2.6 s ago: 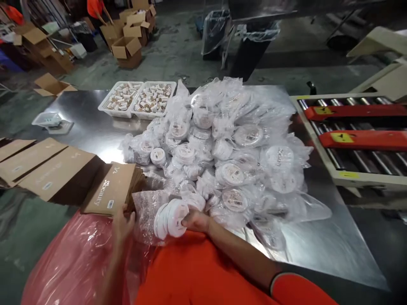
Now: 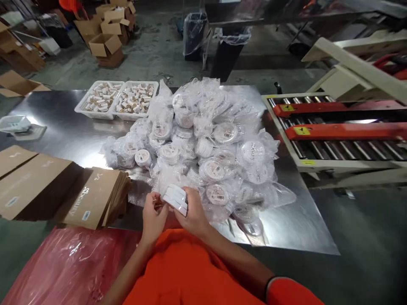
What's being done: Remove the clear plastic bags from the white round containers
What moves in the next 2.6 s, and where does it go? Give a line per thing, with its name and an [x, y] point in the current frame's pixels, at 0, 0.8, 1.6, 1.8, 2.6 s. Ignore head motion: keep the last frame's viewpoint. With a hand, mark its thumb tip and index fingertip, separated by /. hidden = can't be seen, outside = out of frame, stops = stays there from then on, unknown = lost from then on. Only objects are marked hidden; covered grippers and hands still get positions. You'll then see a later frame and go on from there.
clear bubble wrap bag: [168, 182] [168, 182] [167, 181] [167, 182] [170, 200]
left hand: [167, 204]/[160, 197] [165, 205]/[161, 193] [156, 193]/[156, 191] [163, 200]/[161, 204] [156, 207]/[154, 206]
right hand: [176, 206]/[181, 191] [181, 208]/[183, 191] [180, 205]/[176, 183] [178, 201]/[176, 184] [181, 194]/[178, 188]

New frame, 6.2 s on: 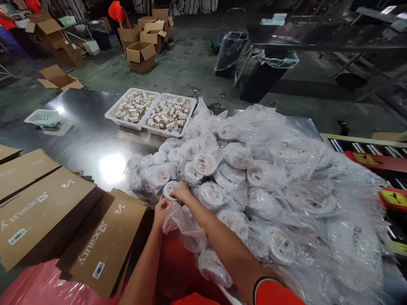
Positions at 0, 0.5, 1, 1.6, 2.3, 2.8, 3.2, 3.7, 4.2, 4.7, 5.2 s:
stack of white round containers: [171, 191] [197, 239] outside outside outside outside outside [228, 270] outside [201, 291] [178, 266]
clear bubble wrap bag: hidden [179, 289] [190, 264] [207, 284] [213, 280] [209, 274] [215, 273] [210, 252] [213, 287] [198, 287] [176, 260]
right hand: [170, 196]/[178, 186] [209, 247]/[205, 226] outside/[212, 304] outside/[224, 291] outside outside outside/[229, 265] [226, 276]/[245, 259] [251, 303]/[225, 270] [221, 278]/[213, 273] [195, 256]/[190, 250]

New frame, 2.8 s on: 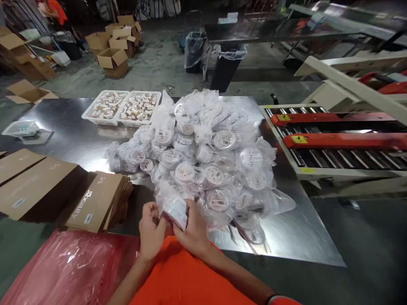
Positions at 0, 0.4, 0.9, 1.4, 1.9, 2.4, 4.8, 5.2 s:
stack of white round containers: [176, 209] [176, 206] [182, 195] [174, 208] [165, 211] [153, 207] [150, 195] [150, 195]
clear bubble wrap bag: [167, 197] [168, 192] [172, 190] [170, 204] [164, 212] [152, 205] [149, 195] [149, 195]
stack of white round containers: [146, 166] [146, 166] [146, 166] [146, 166] [146, 166] [146, 166] [148, 215] [172, 202]
clear bubble wrap bag: hidden hidden hidden hidden hidden hidden [133, 211] [147, 205]
left hand: [162, 213]/[156, 206] [171, 201]/[176, 196] [174, 209]/[174, 210] [168, 221]/[169, 220] [160, 222]/[156, 228] [143, 207]/[147, 214] [131, 218]/[132, 224] [132, 209]/[134, 213]
right hand: [176, 218]/[184, 203] [176, 217]/[179, 189] [180, 198]/[192, 186] [183, 194]/[179, 195] [176, 199]/[173, 200] [165, 199]/[162, 197] [162, 212]/[154, 213] [184, 201]/[178, 200]

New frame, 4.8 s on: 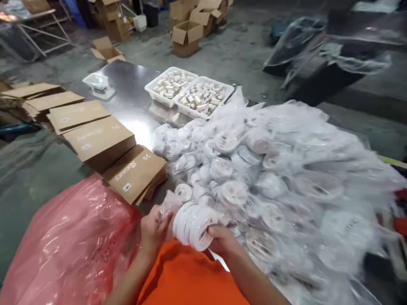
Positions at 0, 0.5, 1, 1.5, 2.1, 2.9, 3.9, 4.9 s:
stack of white round containers: [194, 226] [225, 229] [222, 266] [216, 291] [240, 254] [233, 255] [223, 250] [186, 220]
clear bubble wrap bag: [170, 206] [185, 208] hidden hidden [199, 217] [210, 218] [212, 234] [181, 207]
left hand: [167, 212]/[164, 217] [171, 205]/[168, 207] unknown
right hand: [208, 231]/[194, 224] [237, 234]/[222, 223] [229, 272]/[211, 232] outside/[209, 254] [231, 262]/[233, 232] [219, 264]/[231, 237] [216, 246]/[217, 213] [183, 214]/[182, 207]

